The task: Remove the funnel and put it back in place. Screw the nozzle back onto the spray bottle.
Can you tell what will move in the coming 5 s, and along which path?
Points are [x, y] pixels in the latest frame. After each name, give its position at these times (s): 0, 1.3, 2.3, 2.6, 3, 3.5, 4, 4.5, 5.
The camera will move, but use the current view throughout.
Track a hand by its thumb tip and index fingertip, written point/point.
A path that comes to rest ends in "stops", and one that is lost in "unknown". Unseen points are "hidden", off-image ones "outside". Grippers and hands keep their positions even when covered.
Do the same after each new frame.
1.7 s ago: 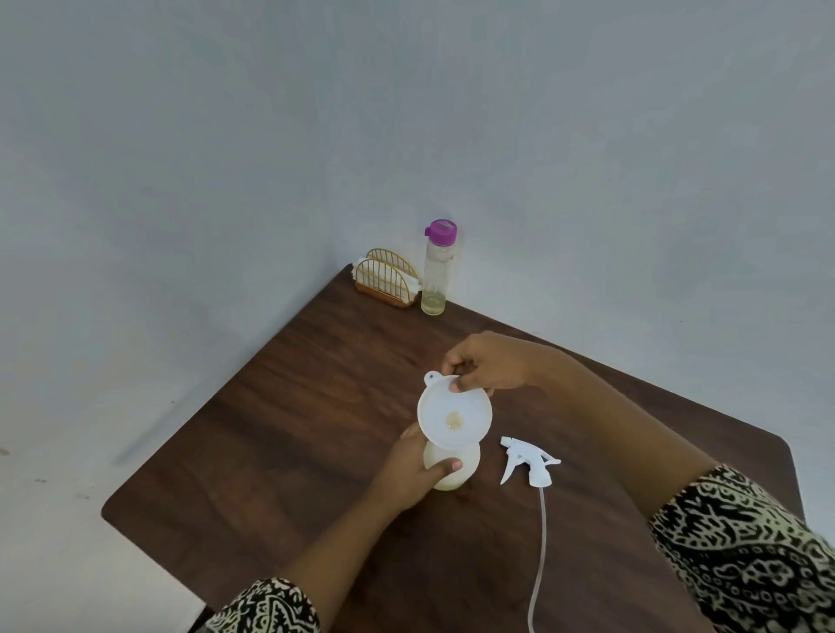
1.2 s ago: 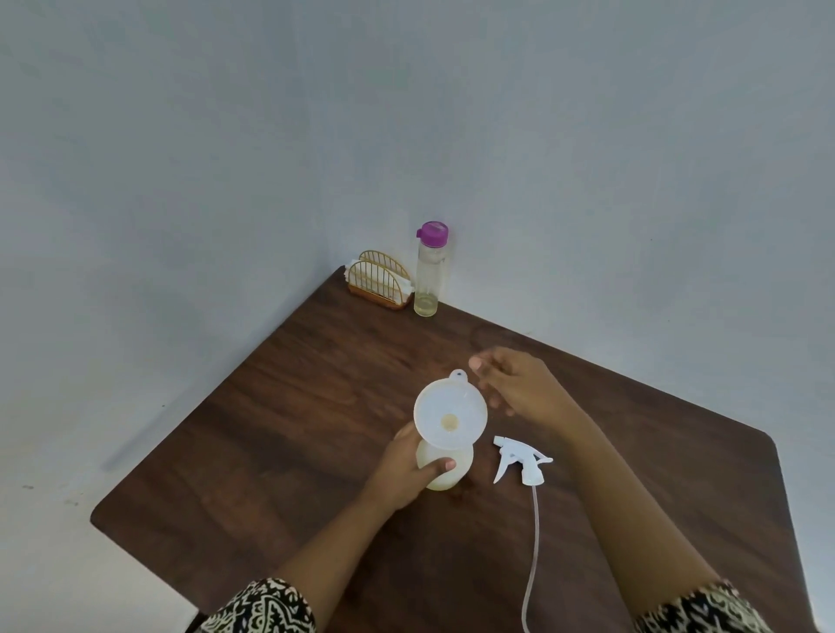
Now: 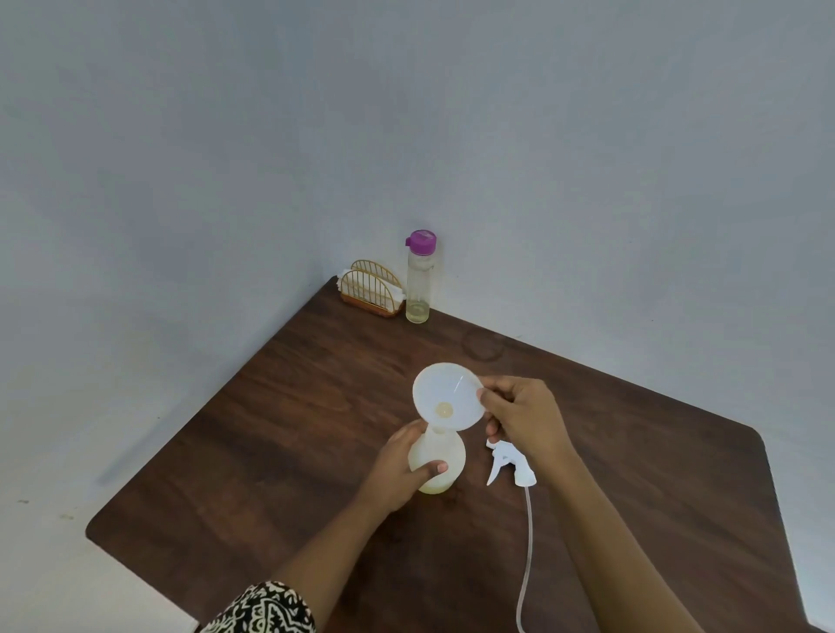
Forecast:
white plastic funnel: [449, 397] [457, 379] [486, 327] [488, 323] [480, 338] stops
white spray nozzle with tube: [513, 459] [513, 459] [513, 459] [513, 459] [513, 459] [513, 459] [513, 459] [520, 444] [635, 324]
left hand: [450, 460]/[429, 422] [473, 433]/[436, 328] [459, 478]/[432, 388] [456, 479]/[444, 417] [453, 479]/[433, 420] stops
right hand: [483, 391]/[469, 383] [492, 382]/[480, 373] [501, 337]/[503, 336] [503, 313]/[505, 318] [482, 321]/[490, 315] [478, 320]/[493, 320] [517, 411]/[522, 420] [518, 457]/[526, 466] [625, 333]/[622, 341]

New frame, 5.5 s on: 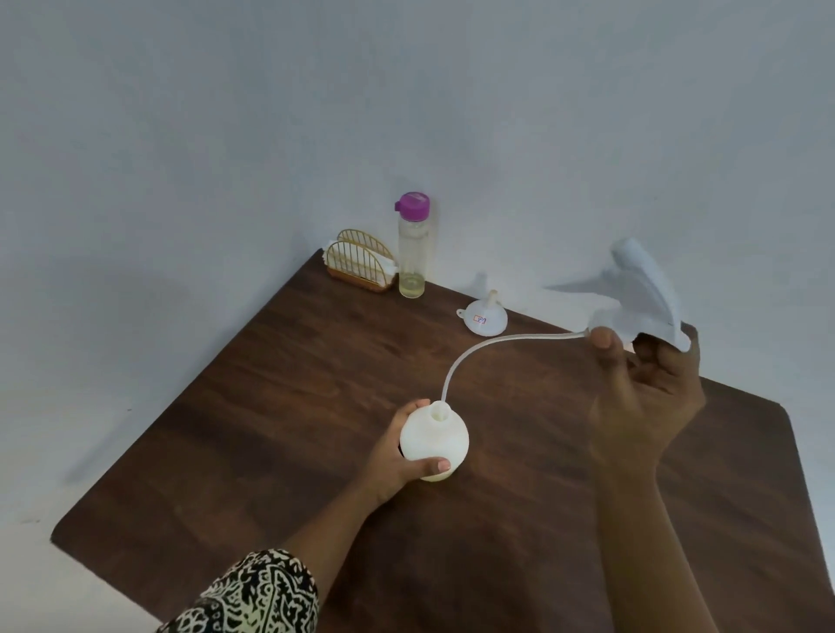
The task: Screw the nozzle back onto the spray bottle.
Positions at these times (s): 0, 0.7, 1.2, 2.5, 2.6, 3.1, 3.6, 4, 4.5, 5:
white spray nozzle with tube: [645, 298] [511, 419] [444, 392] [439, 389] [439, 391] [435, 393] [442, 389] [448, 392] stops
right hand: [602, 318]/[623, 313] [487, 420]/[522, 372] [439, 422]/[454, 385] [422, 418]/[447, 412] [419, 413]/[450, 411] [436, 426]/[438, 388] [428, 427]/[439, 384] [414, 419]/[451, 410] [423, 418]/[447, 410] [433, 420]/[444, 404]

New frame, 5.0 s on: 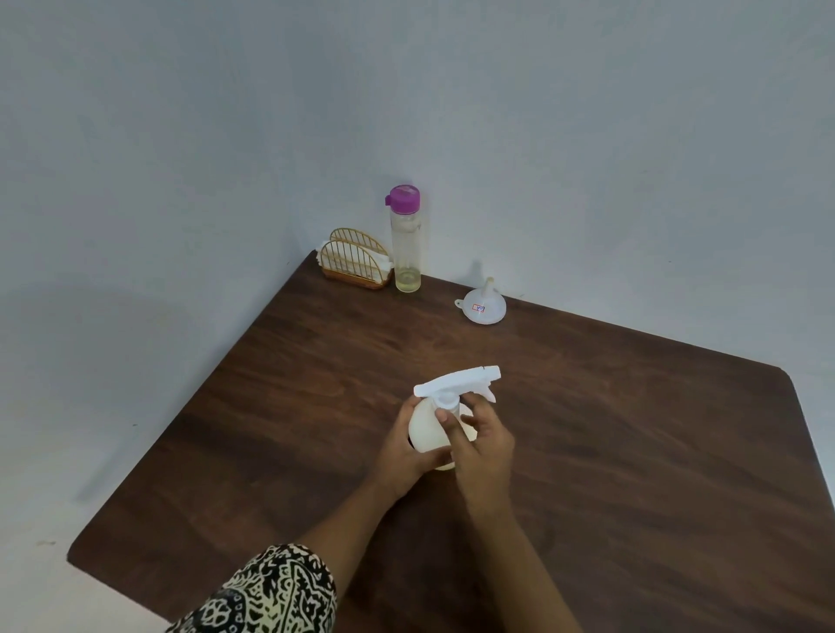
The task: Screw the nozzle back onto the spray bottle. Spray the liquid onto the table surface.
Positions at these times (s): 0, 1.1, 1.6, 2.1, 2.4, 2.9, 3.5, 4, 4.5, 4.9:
white spray nozzle with tube: [458, 384] [460, 379] [498, 385] [507, 463] [523, 531] [535, 568] [551, 604] [600, 605] [567, 513] [561, 377]
translucent spray bottle: [432, 429] [435, 425] [463, 442] [479, 531] outside outside outside outside [538, 557] [546, 426]
right hand: [441, 409]/[450, 392] [440, 398]/[447, 389] [459, 392]/[503, 359] [476, 477]/[481, 427] [502, 565]/[487, 530] [508, 581]/[502, 577] [519, 601]/[529, 615] [556, 600]/[548, 591] [516, 559]/[516, 504] [534, 419]/[562, 401]

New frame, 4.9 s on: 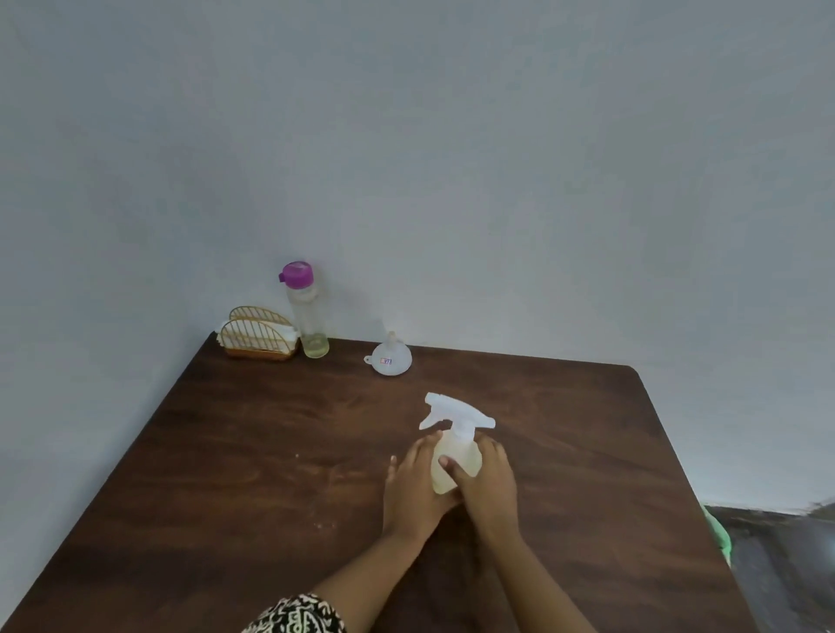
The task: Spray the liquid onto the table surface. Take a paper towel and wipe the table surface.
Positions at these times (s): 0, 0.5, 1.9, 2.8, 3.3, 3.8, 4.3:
white spray nozzle with tube: [458, 412] [455, 325] [447, 302] stops
translucent spray bottle: [455, 459] [451, 372] [447, 347] stops
folded white paper towel: hidden hidden hidden hidden hidden [257, 343] [243, 318]
left hand: [467, 480]/[440, 425] [432, 453]/[394, 396] [343, 393]/[317, 358] [220, 349]/[211, 321] [231, 341]/[236, 316] stops
right hand: [443, 455]/[465, 433] [448, 363]/[468, 347] [425, 357]/[425, 353] [249, 313]/[240, 310] [264, 306]/[261, 302] [269, 352]/[268, 340] [261, 306]/[265, 306]

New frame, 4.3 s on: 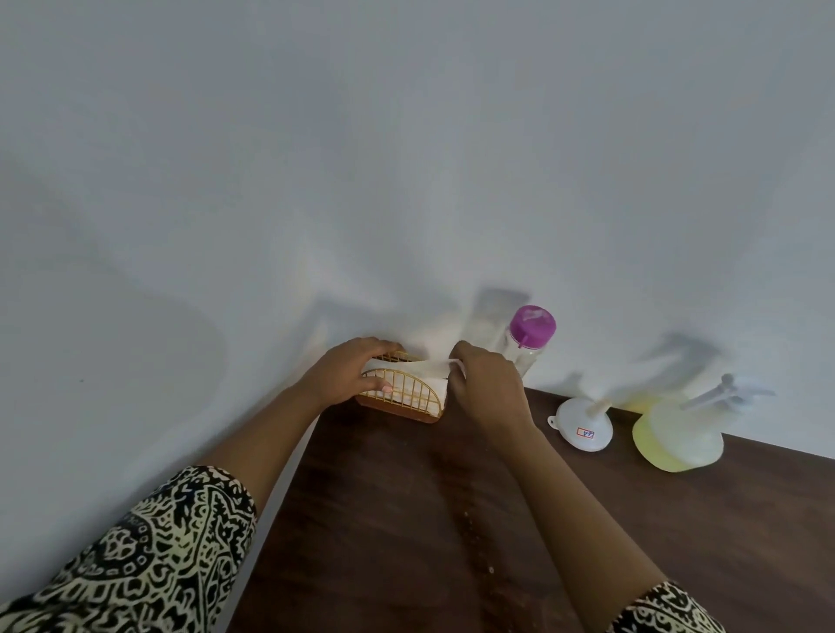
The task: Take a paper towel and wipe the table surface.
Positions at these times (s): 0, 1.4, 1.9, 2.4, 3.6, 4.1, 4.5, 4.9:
folded white paper towel: [425, 369] outside outside outside outside outside [723, 601] [737, 580]
left hand: [392, 385]/[396, 345] outside outside outside outside outside outside/[372, 628] outside/[374, 624]
right hand: [454, 357]/[453, 353] outside outside outside outside outside/[695, 630] [658, 604]/[704, 573] [669, 570]/[715, 547]

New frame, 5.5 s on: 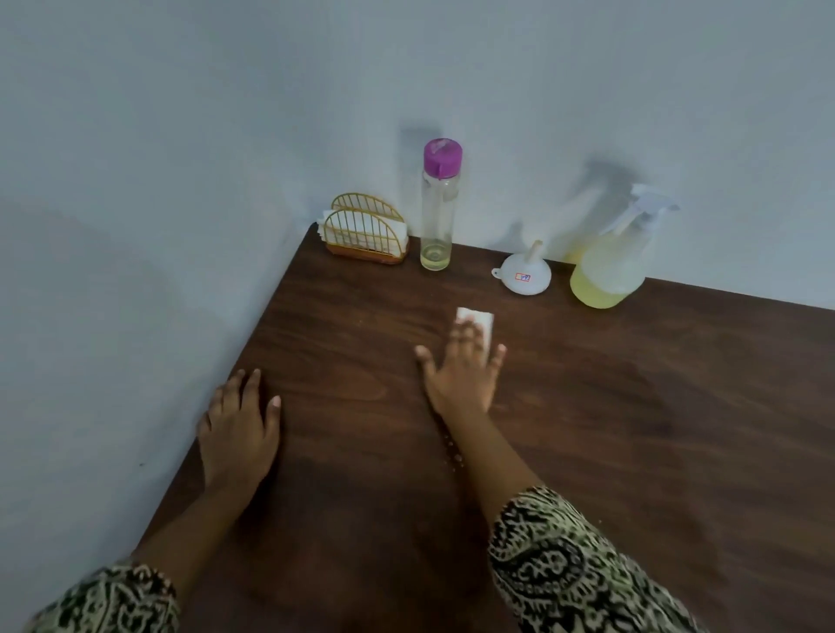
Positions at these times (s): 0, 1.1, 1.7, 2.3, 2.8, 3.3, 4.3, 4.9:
folded white paper towel: [472, 334] [376, 291] [410, 300] [411, 318] [585, 364] [512, 400] [651, 489] [591, 512]
left hand: [272, 404]/[251, 380] [272, 391]/[256, 367] [272, 393]/[255, 365] [285, 415]/[264, 383] [309, 442]/[282, 411] [309, 461]/[276, 432] stops
right hand: [424, 344]/[467, 318] [326, 302]/[373, 281] [362, 310]/[407, 289] [367, 335]/[404, 305] [534, 365]/[584, 349] [466, 421]/[504, 383] [596, 505]/[645, 472] [536, 550]/[582, 500]

